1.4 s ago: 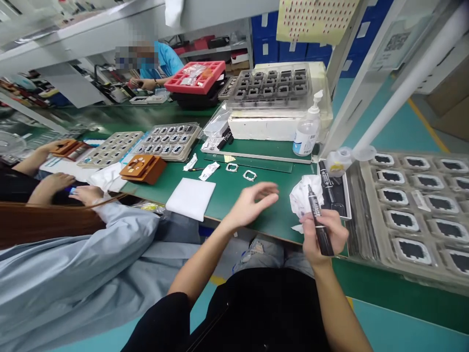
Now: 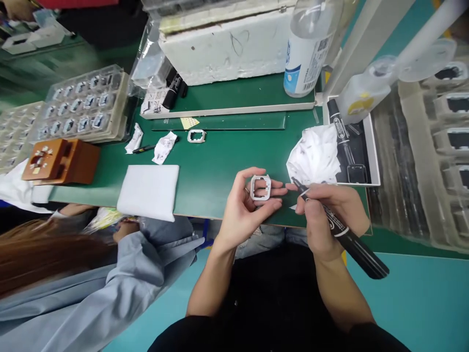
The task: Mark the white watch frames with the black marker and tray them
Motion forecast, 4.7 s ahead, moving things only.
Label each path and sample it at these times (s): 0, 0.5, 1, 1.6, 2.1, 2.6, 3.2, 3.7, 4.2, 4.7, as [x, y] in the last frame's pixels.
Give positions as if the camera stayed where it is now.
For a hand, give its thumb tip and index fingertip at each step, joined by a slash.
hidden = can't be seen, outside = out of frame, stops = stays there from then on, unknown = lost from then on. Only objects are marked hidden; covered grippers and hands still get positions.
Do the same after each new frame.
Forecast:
black marker: [341, 231] [332, 225] [340, 228] [333, 226] [330, 224] [329, 223] [324, 227] stops
white watch frame: [260, 188] [268, 191] [269, 194] [270, 194] [271, 196] stops
left hand: [287, 201]/[265, 175] [288, 205]/[270, 182] [292, 212]/[272, 182] [288, 206]/[276, 181] [281, 203]/[278, 184] stops
right hand: [302, 202]/[308, 192] [285, 201]/[295, 199] [294, 201]/[299, 201] [287, 202]/[295, 200] [287, 196]/[291, 202] [287, 195]/[291, 202] [285, 197]/[287, 204] [284, 198]/[283, 202] [284, 197]/[284, 204] [284, 197]/[285, 208]

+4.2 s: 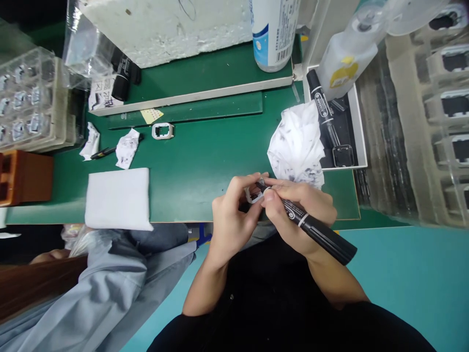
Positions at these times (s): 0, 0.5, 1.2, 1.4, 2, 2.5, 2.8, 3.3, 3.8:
black marker: [306, 222] [306, 223] [324, 228] [330, 228] [332, 231] [327, 224] [324, 221] [322, 224] [322, 227]
left hand: [263, 195]/[259, 178] [265, 193]/[261, 180] [276, 209]/[252, 180] [276, 215]/[254, 178] [274, 216]/[260, 175] [276, 211]/[257, 176] [275, 208]/[257, 174] stops
right hand: [264, 193]/[263, 201] [264, 193]/[266, 206] [273, 200]/[273, 207] [281, 204]/[273, 216] [273, 210]/[272, 221] [276, 200]/[277, 205] [275, 196]/[278, 203] [273, 198]/[274, 200] [272, 201]/[271, 211]

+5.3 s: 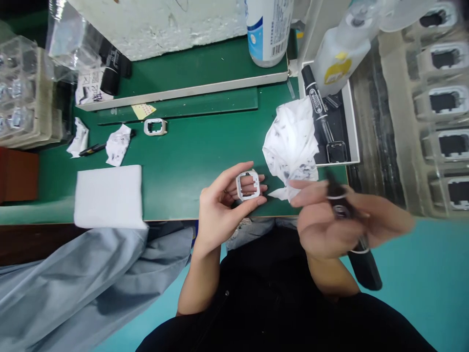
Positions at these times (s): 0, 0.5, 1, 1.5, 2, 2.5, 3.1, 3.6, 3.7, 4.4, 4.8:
black marker: [352, 232] [326, 199] [347, 223] [349, 219] [354, 220] [347, 216] [353, 227] [374, 247] [365, 236] [354, 217] [344, 219]
white watch frame: [248, 185] [251, 188] [265, 192] [268, 190] [269, 185] [275, 206] [280, 206] [270, 201] [271, 197] [279, 190] [281, 193]
left hand: [271, 201]/[253, 165] [272, 205]/[257, 169] [291, 212]/[275, 169] [296, 206]/[272, 170] [297, 199]/[275, 165] [300, 221]/[277, 188] [306, 227]/[284, 186] [301, 223]/[278, 178] [300, 218]/[278, 174] [295, 206]/[288, 170] [285, 202]/[292, 171]
right hand: [351, 236]/[313, 184] [298, 184]/[305, 172] [310, 190]/[329, 188] [310, 193]/[337, 188] [316, 197]/[333, 190] [309, 192]/[331, 184] [299, 198]/[326, 191] [318, 200]/[359, 204] [315, 194]/[360, 198] [303, 190]/[331, 193] [292, 187]/[315, 189]

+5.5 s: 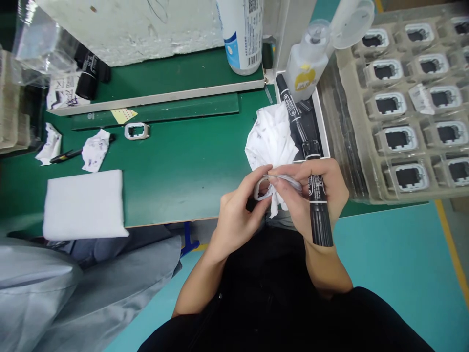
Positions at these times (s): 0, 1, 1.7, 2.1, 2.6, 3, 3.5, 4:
black marker: [317, 198] [330, 199] [322, 194] [330, 197] [318, 199] [307, 196] [307, 185] [311, 189]
left hand: [269, 196]/[270, 167] [283, 200]/[276, 169] [281, 202]/[271, 168] [281, 203]/[269, 168] [276, 196]/[266, 165] [271, 192]/[265, 166] [269, 192]/[266, 171] [267, 192]/[270, 175]
right hand: [271, 178]/[292, 178] [274, 182]/[308, 173] [274, 177]/[301, 172] [284, 176]/[308, 172] [279, 183]/[303, 172] [270, 180]/[290, 166] stops

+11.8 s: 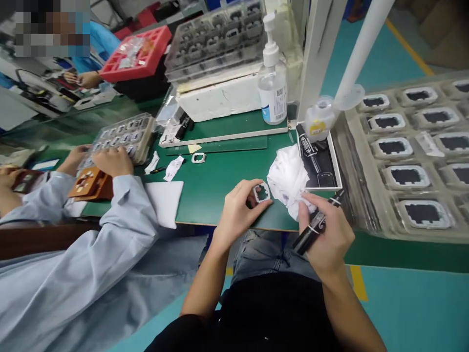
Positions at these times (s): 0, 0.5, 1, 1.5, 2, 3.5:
black marker: [317, 224] [333, 227] [329, 230] [318, 236] [316, 241] [311, 236]
white watch frame: [262, 193] [283, 202] [282, 204] [282, 205] [284, 207] [285, 208]
left hand: [268, 200]/[264, 184] [297, 218]/[287, 192] [294, 217]/[285, 193] [292, 217]/[287, 195] [291, 219]/[289, 197] [290, 220]/[292, 198]
right hand: [300, 205]/[306, 196] [301, 206]/[318, 196] [295, 205]/[320, 194] [289, 207]/[297, 198] [290, 211]/[291, 207] [294, 212]/[286, 212]

